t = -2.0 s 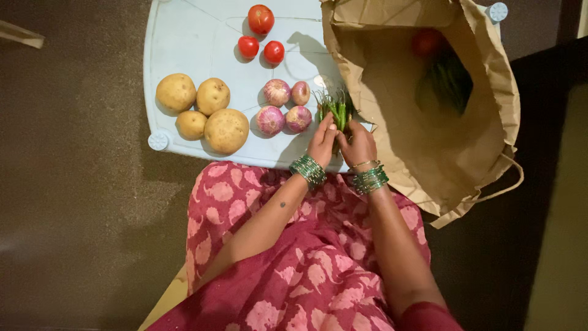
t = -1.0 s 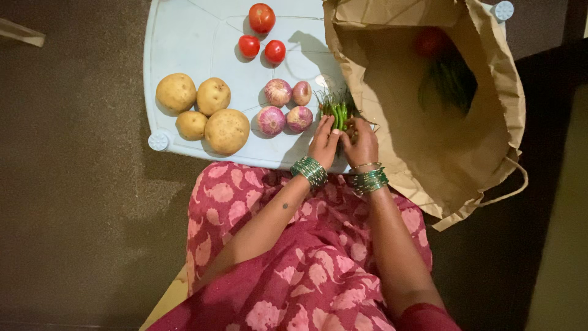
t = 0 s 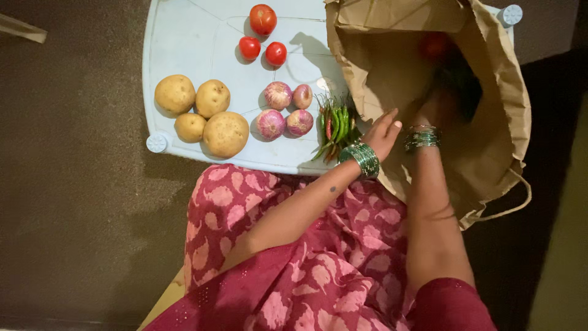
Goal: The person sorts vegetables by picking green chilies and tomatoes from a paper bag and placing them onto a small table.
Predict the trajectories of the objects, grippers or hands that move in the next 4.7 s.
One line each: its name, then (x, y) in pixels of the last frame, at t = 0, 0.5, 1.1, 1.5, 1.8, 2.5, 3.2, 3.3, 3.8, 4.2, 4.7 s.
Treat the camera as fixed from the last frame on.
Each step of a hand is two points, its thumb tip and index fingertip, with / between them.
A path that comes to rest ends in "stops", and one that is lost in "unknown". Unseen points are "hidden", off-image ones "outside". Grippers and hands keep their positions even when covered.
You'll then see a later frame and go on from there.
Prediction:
small handful of green chilies: hidden hidden (439, 97) (374, 110) (332, 133) (315, 150) (317, 162) (320, 162) (320, 161) (315, 145) (317, 137)
brown paper bag: (434, 105) (436, 105) (436, 107) (425, 117) stops
left hand: (400, 121)/(396, 107) (394, 125)/(391, 111) (389, 121)/(388, 107) (376, 123)/(383, 123) (321, 125)/(334, 128) (306, 130)/(323, 128) (314, 140)/(333, 141) (314, 142)/(332, 141) (315, 140)/(333, 142) (312, 138)/(328, 134) (316, 135)/(331, 135)
right hand: (418, 96)/(431, 94) (425, 94)/(434, 92) (434, 103)/(431, 100) (377, 128)/(382, 110) (339, 154)/(341, 129) (318, 165)/(318, 161) (323, 148)/(314, 157) (327, 143)/(316, 152) (326, 145)/(316, 161) (315, 153)/(309, 160) (320, 155)/(314, 160)

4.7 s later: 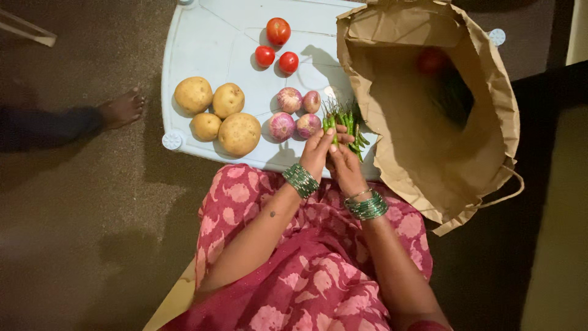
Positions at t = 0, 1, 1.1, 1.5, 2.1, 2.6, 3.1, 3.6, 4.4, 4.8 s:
small handful of green chilies: (331, 131) (346, 130) (346, 133) (347, 131) (347, 131) (351, 142) (363, 129) (330, 132) (322, 129) (313, 125)
left hand: (331, 129)/(343, 130) (340, 137)/(348, 150) (341, 138)/(352, 144) (340, 137)/(350, 148) (347, 147)/(347, 134) (349, 153)/(347, 155) (347, 156)/(347, 166) (329, 129)/(342, 130) (322, 125)/(331, 125) (317, 124)/(328, 122)
right hand: (333, 148)/(326, 153) (352, 134)/(343, 132) (354, 133)/(344, 135) (350, 130)/(340, 131) (356, 125)/(346, 138) (364, 120)/(354, 130) (368, 116)/(359, 125) (329, 142)/(324, 146) (323, 148)/(319, 139) (319, 146)/(314, 146)

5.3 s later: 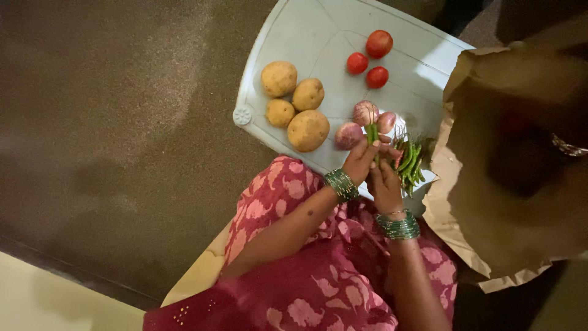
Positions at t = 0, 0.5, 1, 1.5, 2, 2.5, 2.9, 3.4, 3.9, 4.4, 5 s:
pile of green chilies: (411, 165) (411, 165) (411, 165) (411, 165) (408, 146) (404, 145) (399, 141) (395, 143) (396, 146) (401, 148) (401, 149)
small handful of green chilies: (372, 138) (377, 135) (390, 137) (389, 138) (402, 142) hidden hidden hidden hidden hidden hidden
brown paper bag: (511, 167) (511, 167) (511, 167) (511, 167) (511, 167) (511, 167) (511, 167) (511, 167) (522, 136) (529, 167) (532, 174)
left hand: (377, 140)/(388, 140) (381, 137)/(393, 136) (391, 144)/(402, 143) (391, 139)/(400, 138) (405, 151)/(400, 138) (408, 155)/(400, 139) (407, 158)/(399, 140) (410, 159)/(404, 142) (411, 160)/(404, 144) (413, 162)/(405, 146) (415, 166)/(408, 150)
right hand: (373, 164)/(366, 166) (381, 163)/(375, 159) (389, 167)/(389, 160) (394, 173)/(392, 174) (395, 165)/(404, 152) (398, 155)/(406, 144) (395, 157)/(399, 147) (404, 158)/(416, 144) (422, 170)/(435, 155) (434, 190)/(449, 178) (447, 184)/(454, 176)

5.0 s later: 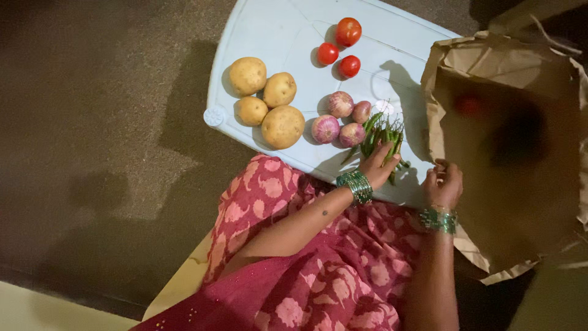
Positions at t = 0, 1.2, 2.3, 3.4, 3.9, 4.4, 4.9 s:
red tomato: (469, 105) (471, 100) (448, 168) (396, 152) (411, 150) (419, 149) (418, 151)
brown paper bag: (509, 154) (479, 176) stops
left hand: (399, 156)/(391, 141) (400, 159)/(394, 143) (385, 173)/(376, 152) (342, 136)/(347, 135) (370, 153)/(364, 137) (384, 157)/(379, 135) (378, 159)/(370, 138)
right hand: (432, 171)/(438, 163) (445, 112)/(461, 112) (373, 174)/(388, 148) (347, 154)/(366, 132) (355, 151)/(377, 128) (361, 148)/(386, 128) (360, 151)/(384, 130)

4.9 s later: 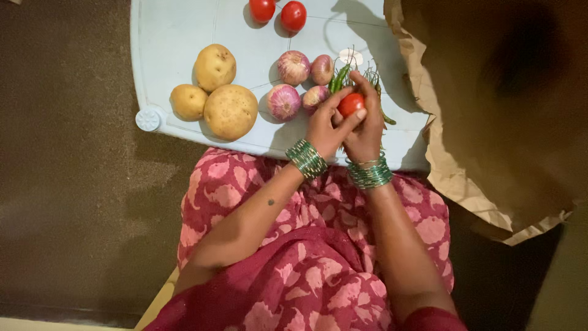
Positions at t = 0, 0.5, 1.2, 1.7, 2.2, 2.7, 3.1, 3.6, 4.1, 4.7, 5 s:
pile of green chilies: (367, 99) (367, 99) (367, 109) (369, 109) (379, 107) (392, 109) stops
red tomato: (352, 106) (354, 105) (326, 84) (324, 88) (325, 89) (334, 93) (350, 103) (347, 98) (345, 97) (340, 102) (342, 101)
left hand: (361, 115)/(348, 90) (364, 114)/(353, 87) (325, 83)/(322, 68) (326, 87)/(321, 73) (327, 87)/(324, 74) (339, 94)/(333, 76) (362, 111)/(351, 83) (359, 109)/(350, 75) (354, 113)/(346, 78) (350, 112)/(340, 80) (348, 116)/(337, 84)
right hand: (333, 111)/(356, 76) (334, 109)/(364, 70) (327, 120)/(349, 88) (329, 119)/(349, 85) (333, 119)/(343, 93) (345, 115)/(358, 81) (331, 110)/(360, 74) (332, 108)/(360, 75) (331, 108)/(355, 76) (332, 114)/(344, 86) (331, 112)/(354, 83)

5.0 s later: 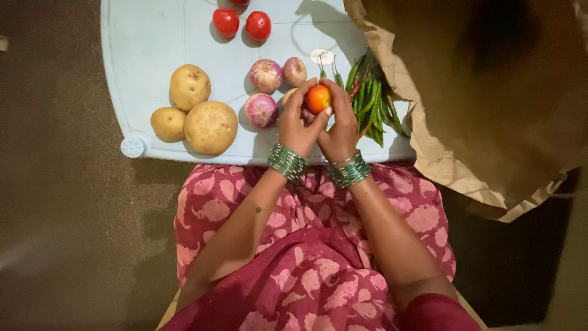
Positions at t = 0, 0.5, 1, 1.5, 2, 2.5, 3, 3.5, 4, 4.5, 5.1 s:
red tomato: (318, 99) (315, 103) (313, 105) (316, 107) (318, 102) (325, 118) (327, 118) (327, 114) (323, 114) (324, 102) (308, 98)
left hand: (327, 113)/(312, 82) (324, 115)/(311, 83) (296, 90)/(307, 91) (300, 90)/(310, 90) (303, 93)/(314, 93) (319, 101)/(310, 90) (310, 101)/(326, 107) (316, 102)/(325, 113) (302, 95)/(324, 111) (308, 98)/(313, 98) (311, 95)/(302, 85)
right hand: (308, 112)/(325, 80) (307, 113)/(319, 81) (304, 118)/(315, 85) (305, 118)/(318, 85) (318, 105)/(316, 87) (332, 97)/(317, 95) (343, 94)/(322, 97) (341, 93)/(317, 99) (338, 95)/(321, 97) (334, 101)/(323, 87) (312, 115)/(319, 82)

